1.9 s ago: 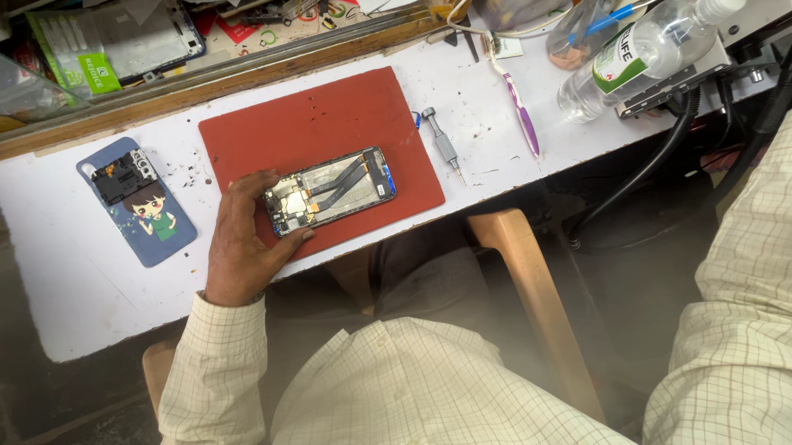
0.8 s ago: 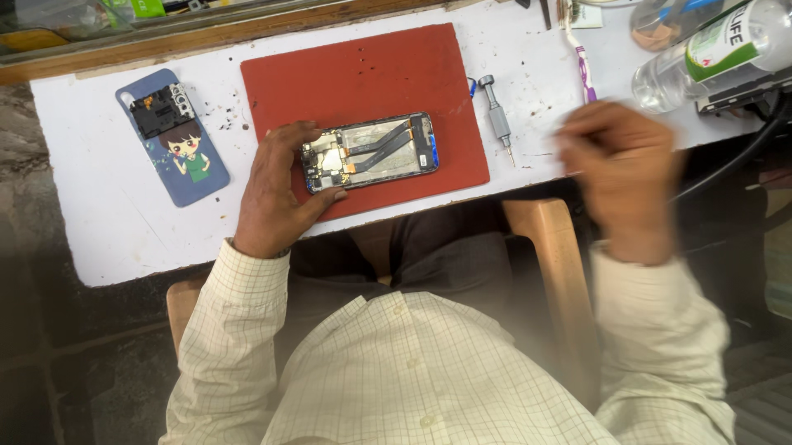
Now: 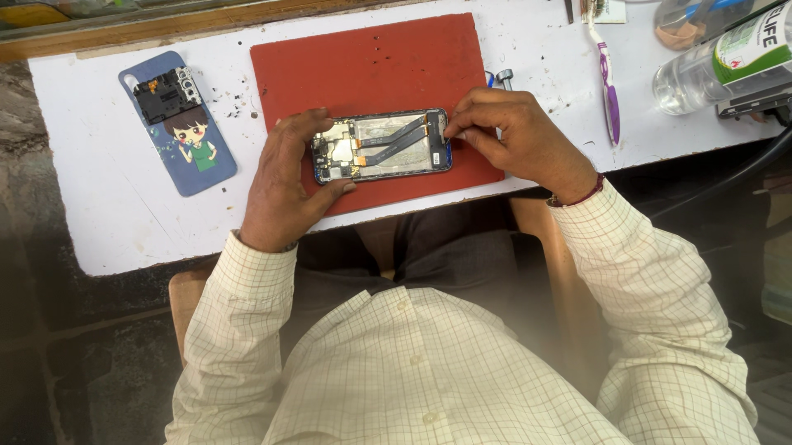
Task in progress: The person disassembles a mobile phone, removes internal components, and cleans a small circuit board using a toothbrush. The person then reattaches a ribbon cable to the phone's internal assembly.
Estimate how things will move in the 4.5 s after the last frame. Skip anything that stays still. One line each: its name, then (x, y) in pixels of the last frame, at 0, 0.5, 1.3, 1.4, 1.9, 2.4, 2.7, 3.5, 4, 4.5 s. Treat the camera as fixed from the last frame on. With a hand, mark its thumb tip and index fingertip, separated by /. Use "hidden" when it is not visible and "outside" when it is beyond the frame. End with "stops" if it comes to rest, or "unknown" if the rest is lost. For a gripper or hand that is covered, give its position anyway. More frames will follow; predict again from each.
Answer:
tiny thin metal sliver: (444, 138) hidden hidden hidden (442, 139) (446, 133) (449, 129) (450, 135) (445, 138) (459, 128)
right hand: (461, 135)/(454, 136) (459, 134)/(445, 139) (443, 127)/(433, 124) (444, 130)/(434, 125) (448, 132)/(442, 129) (446, 139)/(438, 137) (456, 129)/(450, 121) (456, 137)/(455, 131) (451, 130)/(447, 128) (468, 114)/(463, 106)

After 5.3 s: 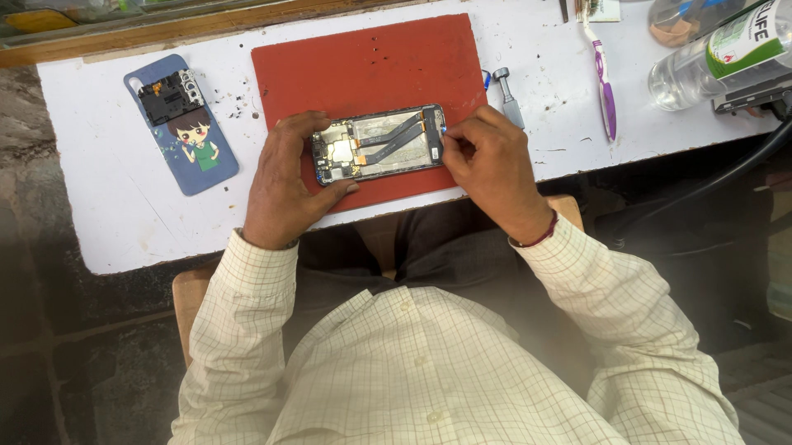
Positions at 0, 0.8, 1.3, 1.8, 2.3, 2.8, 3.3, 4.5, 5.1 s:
tiny thin metal sliver: (444, 131) (396, 53) (532, 30) (539, 51) (547, 77) stops
left hand: (356, 186)/(324, 123) (357, 187)/(324, 120) (357, 188)/(324, 119) (357, 187)/(327, 121) (354, 195)/(328, 138) (354, 195)/(325, 144) (355, 193)/(320, 146) (357, 190)/(310, 119) (351, 184)/(309, 116)
right hand: (445, 138)/(449, 134) (392, 37)/(393, 43) (541, 29)/(539, 19) (520, 95)/(526, 81) (432, 142)/(453, 120) (433, 135)/(449, 116) (434, 132)/(451, 116) (461, 140)/(474, 105) (466, 141)/(465, 130)

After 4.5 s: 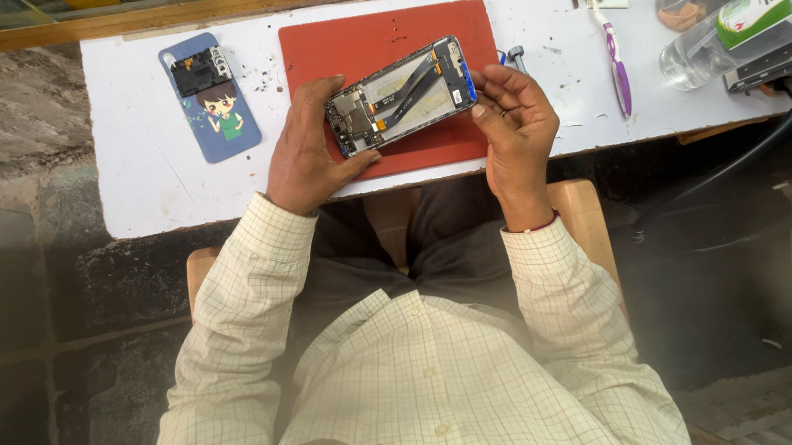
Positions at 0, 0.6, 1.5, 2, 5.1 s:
opened smartphone with exposed internals: (401, 96) (402, 105) (394, 105) (392, 105) (363, 50)
left hand: (377, 158)/(338, 80) (372, 151)/(336, 79) (368, 148)/(338, 76) (366, 148)/(334, 75) (303, 30)/(387, 32)
right hand: (476, 106)/(487, 71) (480, 108)/(479, 98) (460, 114)/(461, 105) (462, 114)/(460, 107) unknown

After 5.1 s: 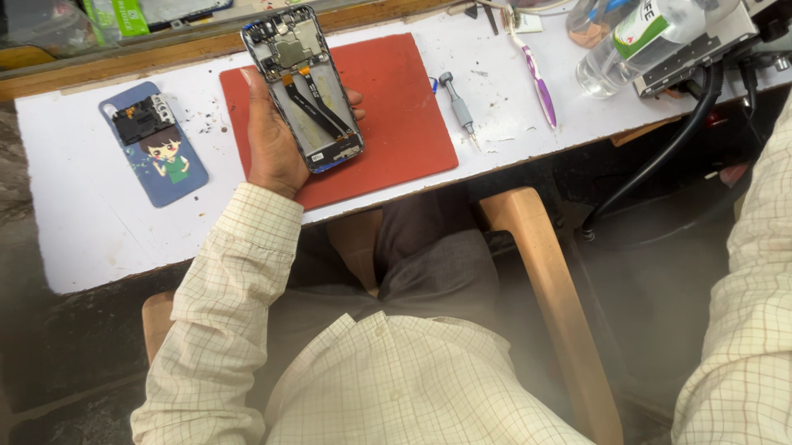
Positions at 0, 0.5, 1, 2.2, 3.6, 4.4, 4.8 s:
opened smartphone with exposed internals: (303, 89) (296, 96) (304, 103) (306, 111) (339, 100) (348, 101) (347, 101)
flat grey metal blade: hidden hidden hidden hidden (371, 22) (396, 44) (390, 51)
left hand: (241, 75)/(326, 70) (236, 80)/(313, 69) (246, 89)/(316, 70) (249, 82)/(309, 70) (334, 57)/(320, 27) (351, 62)/(328, 23) (350, 64)/(322, 20)

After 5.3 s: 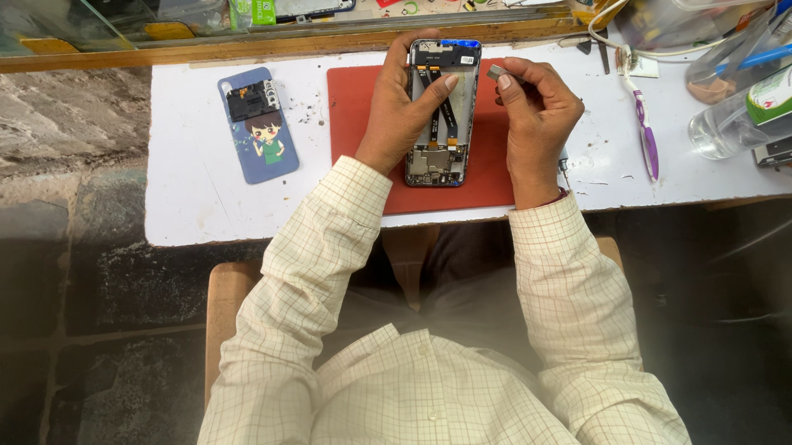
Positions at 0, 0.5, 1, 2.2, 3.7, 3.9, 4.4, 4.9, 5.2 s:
opened smartphone with exposed internals: (442, 114) (443, 116) (438, 115) (439, 115) (500, 107) (473, 119) (443, 59) (456, 63) (457, 63)
flat grey metal blade: (497, 73) (476, 49) (442, 40) (434, 41) (493, 84) (472, 99) (459, 115) (456, 120) (448, 118)
left hand: (455, 79)/(435, 35) (455, 76)/(441, 36) (452, 78)/(437, 34) (449, 77)/(430, 31) (439, 90)/(494, 125) (433, 73)/(494, 116) (395, 52)/(456, 59) (410, 73)/(474, 73) (406, 68)/(462, 85)
right hand: (502, 76)/(504, 67) (485, 58)/(486, 48) (452, 39)/(447, 34) (445, 31)/(433, 26) (498, 75)/(487, 69) (472, 90)/(465, 84) (467, 117)/(461, 106) (467, 114)/(463, 115) (466, 114)/(457, 113)

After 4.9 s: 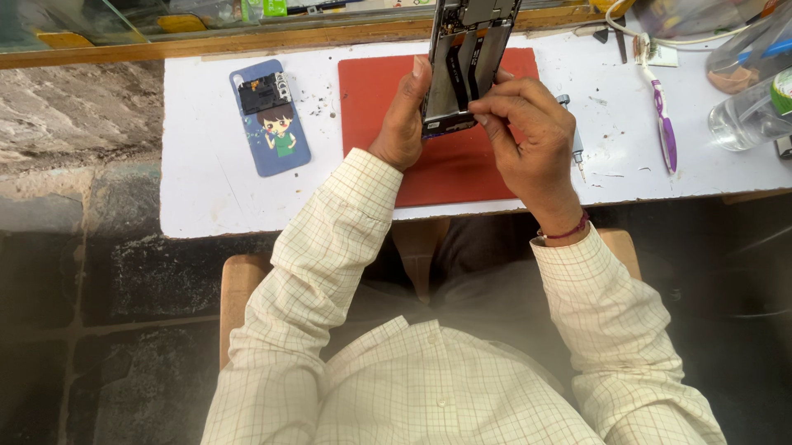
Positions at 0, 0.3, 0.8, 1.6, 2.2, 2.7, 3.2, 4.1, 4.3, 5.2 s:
opened smartphone with exposed internals: (465, 56) (466, 56) (473, 61) (478, 65) (484, 67) (485, 69) (487, 68) (447, 49) (443, 49) (449, 52)
flat grey metal blade: (465, 114) (458, 113) (455, 117) (446, 124) (449, 126) (450, 127) (451, 126) (490, 137) (503, 125) (603, 90)
left hand: (418, 67)/(484, 66) (415, 62)/(472, 78) (425, 65)/(474, 81) (439, 63)/(466, 97) (443, 68)/(462, 104) (442, 69)/(460, 109) (445, 68)/(461, 110) (400, 39)/(466, 51) stops
right hand: (477, 108)/(472, 109) (475, 108)/(466, 107) (475, 111)/(462, 109) (463, 123)/(455, 117) (460, 123)/(456, 121) (461, 125)/(457, 123) (459, 125)/(457, 125) (493, 140)/(492, 130) (506, 132)/(511, 118) (467, 137)/(480, 115)

